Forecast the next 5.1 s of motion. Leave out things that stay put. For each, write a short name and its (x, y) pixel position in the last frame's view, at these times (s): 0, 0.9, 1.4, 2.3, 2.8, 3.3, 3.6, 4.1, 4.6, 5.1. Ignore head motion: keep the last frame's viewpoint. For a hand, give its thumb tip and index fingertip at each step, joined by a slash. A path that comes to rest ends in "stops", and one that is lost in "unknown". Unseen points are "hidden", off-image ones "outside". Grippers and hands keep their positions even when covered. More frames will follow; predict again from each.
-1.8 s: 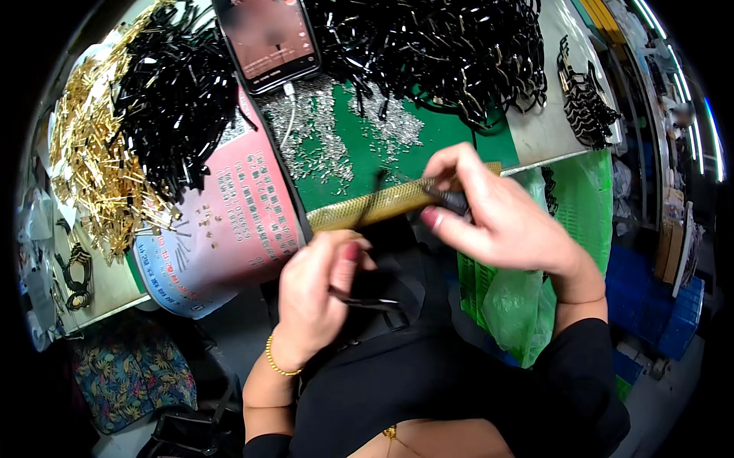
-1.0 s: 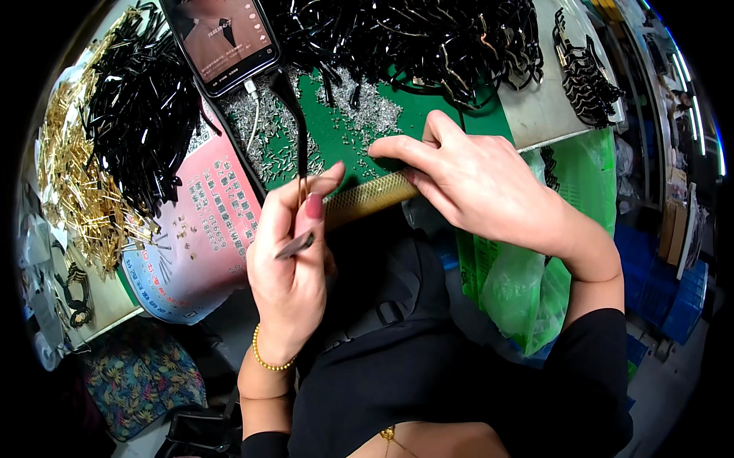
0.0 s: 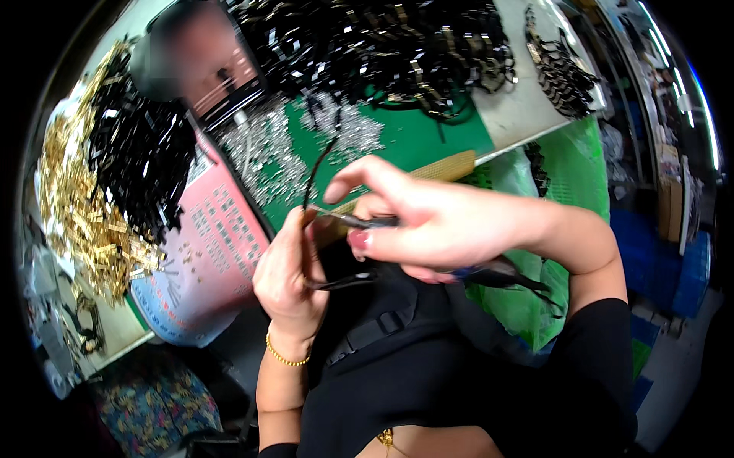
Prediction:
black electric screwdriver: (447, 258) (471, 126) (371, 203) hidden hidden hidden hidden hidden hidden (368, 204)
black and gold temple arm: (314, 172) (107, 298) (198, 188) (123, 189) (133, 210) (141, 200) (143, 196) (179, 197) (206, 198) (189, 173)
black and gold temple arm: (335, 284) (174, 340) (240, 250) (154, 203) (169, 218) (178, 203) (182, 203) (215, 204) (253, 202) (235, 195)
black eyeglass frame front: hidden (449, 118) (254, 240) (254, 252) (265, 279) (264, 277) (265, 276) (271, 296) stops
left hand: (310, 228)/(303, 202) (159, 281)/(153, 244) (209, 228)/(206, 207) (179, 198)/(180, 178) (195, 218)/(198, 199) (200, 213)/(202, 192) (203, 210)/(206, 192) (225, 223)/(226, 205) (237, 233)/(235, 216) (236, 219)/(232, 209)
right hand: (358, 240)/(339, 193) (397, 127)/(401, 103) (378, 210)/(350, 186) (379, 203)/(312, 184) (374, 197)/(326, 179) (373, 199)/(319, 180) (374, 198)/(311, 175) (339, 234)/(277, 227) (338, 235)/(281, 225) (315, 227)/(266, 220)

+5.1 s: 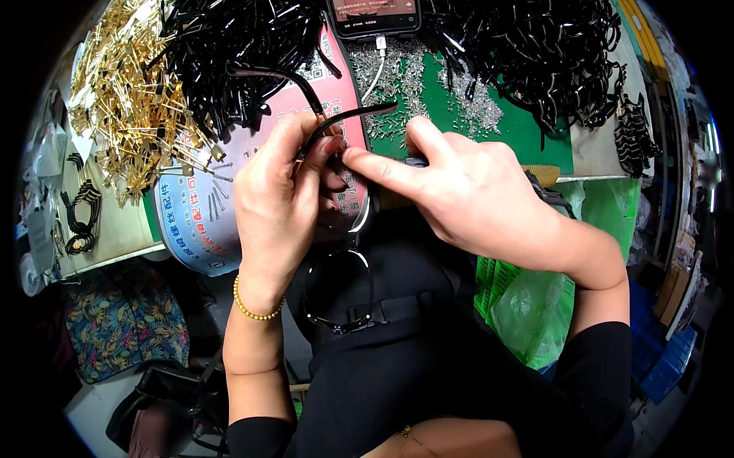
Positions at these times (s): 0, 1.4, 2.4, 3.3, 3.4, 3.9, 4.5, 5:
black electric screwdriver: (482, 177) (534, 194) (529, 190) (522, 188) (519, 186) (512, 179) (518, 172) (510, 163)
black and gold temple arm: (289, 76) (225, 32) (230, 10) (207, 14) (209, 13) (195, 23) (199, 16) (196, 22)
black and gold temple arm: (338, 117) (167, 215) (286, 283) (270, 281) (276, 276) (302, 238) (275, 261) (293, 284)
black eyeglass frame front: (351, 242) (328, 143) (316, 120) (322, 115) (321, 115) (321, 113) (324, 112) (320, 115)
left hand: (329, 143)/(329, 131) (197, 209)/(201, 182) (329, 221)/(322, 221) (317, 211)/(317, 211) (315, 208)/(317, 210) (316, 207)/(321, 201) (319, 207)/(309, 208) (317, 212)/(309, 208)
right hand: (414, 182)/(368, 155) (467, 182)/(418, 145) (462, 185)/(410, 147) (427, 209)/(367, 179) (424, 209)/(365, 180) (418, 209)/(358, 187) (416, 207)/(367, 181) (408, 201)/(385, 181)

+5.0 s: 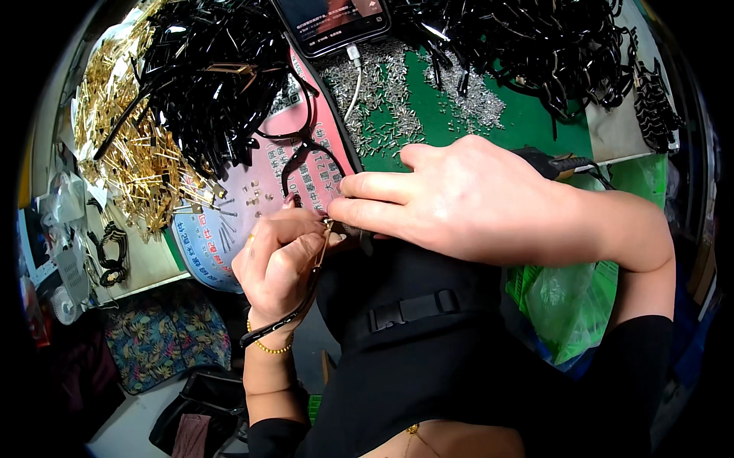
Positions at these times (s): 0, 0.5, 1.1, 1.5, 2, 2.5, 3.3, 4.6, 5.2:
black electric screwdriver: (516, 164) (392, 206) (471, 209) (468, 213) (441, 180) (442, 211) (471, 177) (598, 128) (639, 214)
black and gold temple arm: (305, 302) (310, 286) hidden hidden hidden hidden hidden hidden hidden
stack of folded black and gold eyeglasses: (111, 254) (111, 254) (111, 268) (106, 276) (119, 252) hidden (644, 64) stops
black plastic temple tip: hidden hidden hidden hidden hidden hidden hidden (553, 127) (621, 196)
left hand: (325, 229)/(311, 232) (338, 224)/(328, 219) (133, 237)/(109, 253) (132, 254)/(123, 258) (129, 256)/(115, 264) unknown
right hand: (410, 214)/(383, 197) (400, 213)/(374, 180) (458, 187)/(450, 184) (465, 198)/(451, 186) (408, 194)/(402, 201) (436, 170)/(394, 196) (441, 208)/(423, 205) (573, 149)/(563, 128) (612, 195)/(615, 193)

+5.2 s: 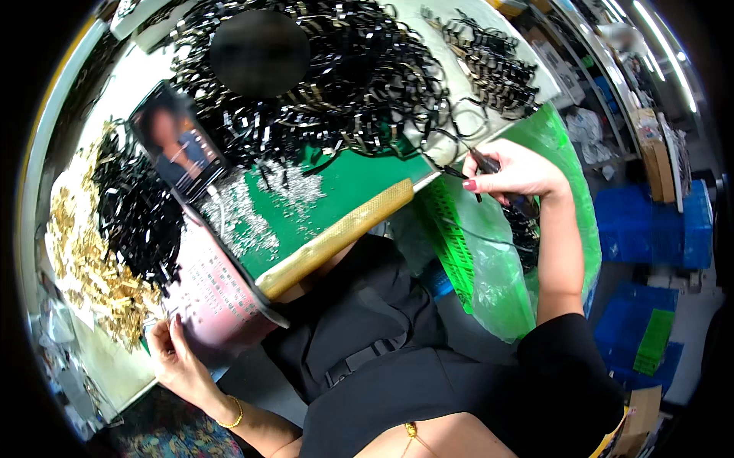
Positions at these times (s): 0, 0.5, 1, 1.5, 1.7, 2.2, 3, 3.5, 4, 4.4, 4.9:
black electric screwdriver: (505, 185) (351, 241) (338, 258) (332, 255) (328, 261) (346, 232) (353, 261) (346, 284) (173, 252) (192, 244) (402, 193)
gold metal temple piece: hidden (266, 288) (281, 292) (297, 290) (302, 297) (258, 284) (260, 267) (269, 266) (181, 334) (170, 327) (164, 331)
black plastic temple tip: (477, 183) (329, 241) (323, 239) (319, 245) (317, 255) (243, 239) (253, 217) (269, 212) (166, 324) (172, 299) (179, 312)
left hand: (172, 321)/(170, 321) (261, 304)/(281, 291) (280, 305)/(299, 289) (291, 304)/(323, 300) (300, 306)/(325, 321) (263, 291)/(271, 275) (266, 274)/(272, 261) (275, 276)/(263, 260) (184, 319)/(174, 308) (169, 303)/(170, 322) (165, 314)/(160, 305)
right hand: (465, 189)/(473, 184) (310, 262)/(306, 253) (297, 258)/(304, 249) (289, 265)/(299, 251) (292, 283)/(298, 269) (354, 231)/(322, 216) (313, 269)/(295, 250) (292, 273)/(284, 252) (177, 264)/(189, 246) (193, 262)/(195, 243) (369, 201)/(358, 194)

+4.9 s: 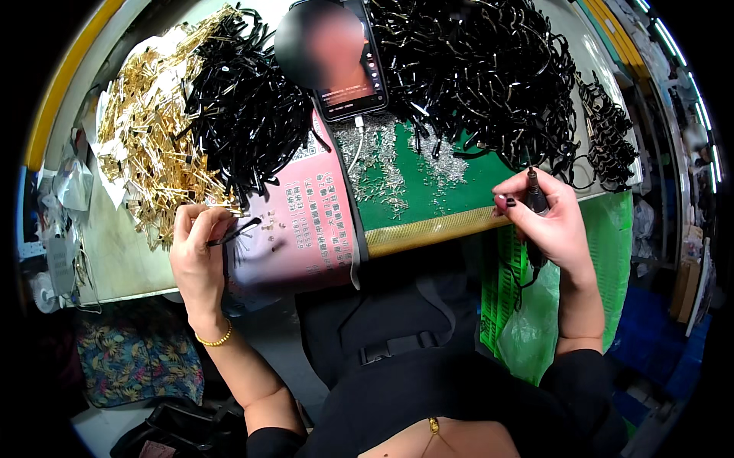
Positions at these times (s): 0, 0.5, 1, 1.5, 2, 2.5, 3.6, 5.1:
black electric screwdriver: (536, 212) (521, 219) (476, 244) (476, 216) (471, 221) (474, 236) hidden (466, 271)
gold metal temple piece: (211, 244) (282, 273) (380, 304) (351, 286) (390, 263) (366, 270) (373, 260) (372, 261)
black plastic temple tip: (239, 230) (311, 272) (411, 320) (363, 269) (407, 231) (393, 246) (391, 216) (402, 236)
gold metal temple piece: hidden hidden (416, 264) (368, 244) (410, 219) (386, 225) (388, 219) (374, 225)
black plastic temple tip: (508, 202) (504, 213) (462, 230) (361, 204) (403, 170) (391, 181) (374, 169) (397, 173)
left hand: (220, 226)/(221, 215) (275, 237)/(289, 224) (412, 275)/(416, 261) (374, 251)/(378, 234) (412, 233)/(418, 212) (388, 235)/(393, 218) (393, 234)/(392, 201) (367, 236)/(372, 203)
right hand: (506, 205)/(496, 194) (481, 221)/(483, 212) (431, 249)/(430, 238) (478, 224)/(466, 201) (477, 224)/(454, 199) (456, 234)/(431, 201) (477, 222)/(452, 194) (425, 246)/(399, 214)

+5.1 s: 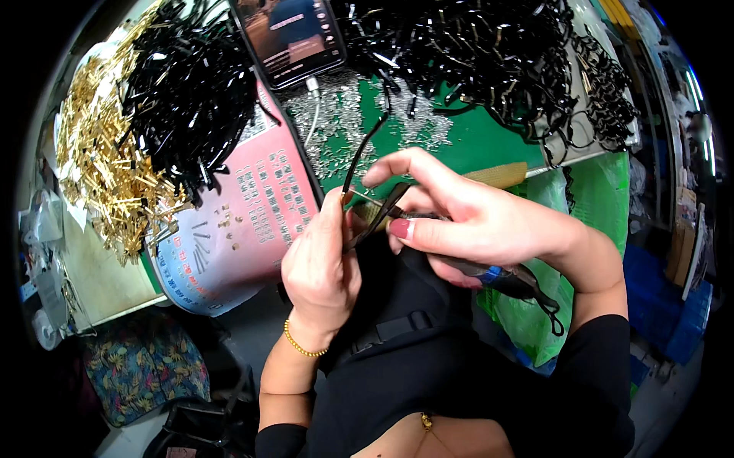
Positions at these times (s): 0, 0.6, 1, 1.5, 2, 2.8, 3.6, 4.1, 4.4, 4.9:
black electric screwdriver: (459, 254) (463, 284) (466, 305) (431, 193) (431, 197) (438, 201) (433, 206) (412, 196) (408, 197) (414, 180)
gold metal temple piece: (346, 247) (280, 245) (195, 310) (274, 249) (266, 237) (254, 220) (272, 221) (260, 218) (264, 218) (266, 218)
black plastic temple tip: (380, 214) (261, 207) (154, 301) (290, 205) (282, 188) (271, 163) (286, 166) (270, 159) (275, 161) (281, 163)
gold metal temple piece: (344, 204) (284, 204) (170, 278) hidden hidden (275, 186) (288, 199) (275, 185) (278, 187) (281, 186)
black plastic temple tip: (366, 140) (244, 163) (113, 314) (274, 186) (231, 198) (222, 157) (230, 197) (225, 155) (227, 153) (231, 153)
black eyeglass frame front: hidden (569, 138) (486, 158) (293, 221) (292, 214) (322, 275) (329, 280) stops
left hand: (339, 217)/(339, 179) (290, 213)/(299, 185) (186, 278)/(167, 238) (281, 225)/(274, 186) (273, 205)/(280, 186) (276, 195)/(279, 178) (283, 223)/(286, 201) (280, 198)/(280, 180) (282, 199)/(285, 182) (283, 205)/(288, 186)
right hand: (405, 229)/(373, 188) (549, 163)/(562, 158) (466, 267)/(470, 257) (442, 203)/(415, 172) (443, 201)/(407, 172) (422, 227)/(359, 197) (396, 224)/(335, 208) (380, 213)/(310, 200) (375, 214)/(313, 204) (347, 215)/(326, 178)

